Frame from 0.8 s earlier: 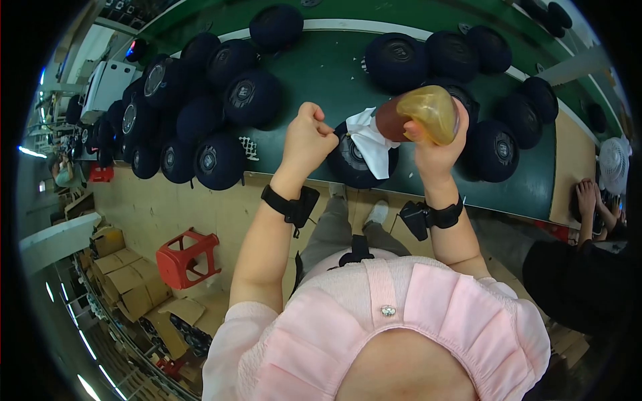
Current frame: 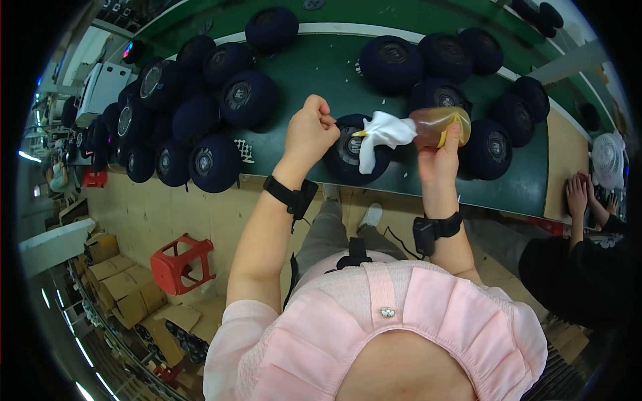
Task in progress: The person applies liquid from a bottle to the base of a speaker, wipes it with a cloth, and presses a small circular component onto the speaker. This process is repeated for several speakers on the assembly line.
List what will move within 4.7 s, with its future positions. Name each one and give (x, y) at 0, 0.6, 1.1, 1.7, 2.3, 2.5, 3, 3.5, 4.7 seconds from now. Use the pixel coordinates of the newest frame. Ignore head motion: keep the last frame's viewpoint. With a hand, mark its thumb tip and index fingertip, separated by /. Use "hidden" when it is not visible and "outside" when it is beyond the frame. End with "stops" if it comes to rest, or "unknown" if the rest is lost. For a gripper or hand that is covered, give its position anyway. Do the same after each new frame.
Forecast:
amber glue bottle with white cloth around its nozzle: (423, 127) (471, 157) (487, 159) (423, 140) (396, 156) (392, 168) (395, 171) (396, 178) (488, 179)
round navy fabric speaker: (356, 150) (356, 151) (358, 152) (355, 163) stops
left hand: (333, 127)/(325, 114) (351, 167)/(323, 157) (335, 153)/(320, 135) (322, 148)/(312, 127) (321, 147)/(312, 131) (321, 147)/(311, 131) (322, 147)/(312, 132) (321, 148)/(314, 133) (321, 203)/(319, 201)
right hand: (456, 125)/(444, 115) (510, 157)/(478, 135) (508, 160)/(485, 140) (457, 142)/(452, 125) (383, 170)/(431, 134) (376, 187)/(426, 144) (379, 193)/(432, 150) (383, 203)/(433, 160) (475, 174)/(456, 171)

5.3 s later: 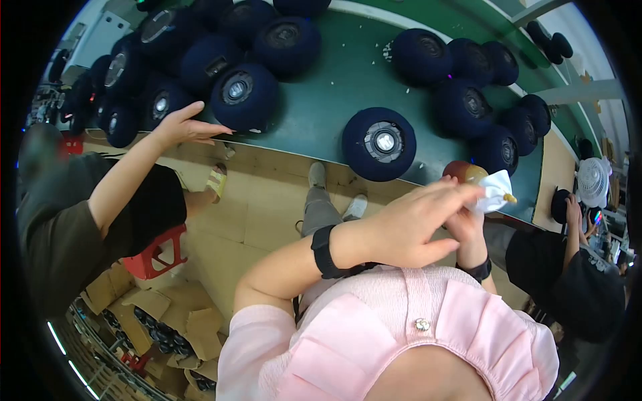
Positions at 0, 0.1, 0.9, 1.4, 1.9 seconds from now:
amber glue bottle with white cloth around its nozzle: (475, 182) (479, 180) (477, 167) stops
left hand: (457, 223)/(470, 186) (462, 271)/(482, 247) (305, 209)/(302, 207) (292, 175)/(292, 173) (295, 184)/(296, 179)
right hand: (471, 181)/(452, 176) (476, 176)/(462, 170) (481, 189)/(444, 165) (497, 187)/(454, 163) (423, 245)/(427, 245)

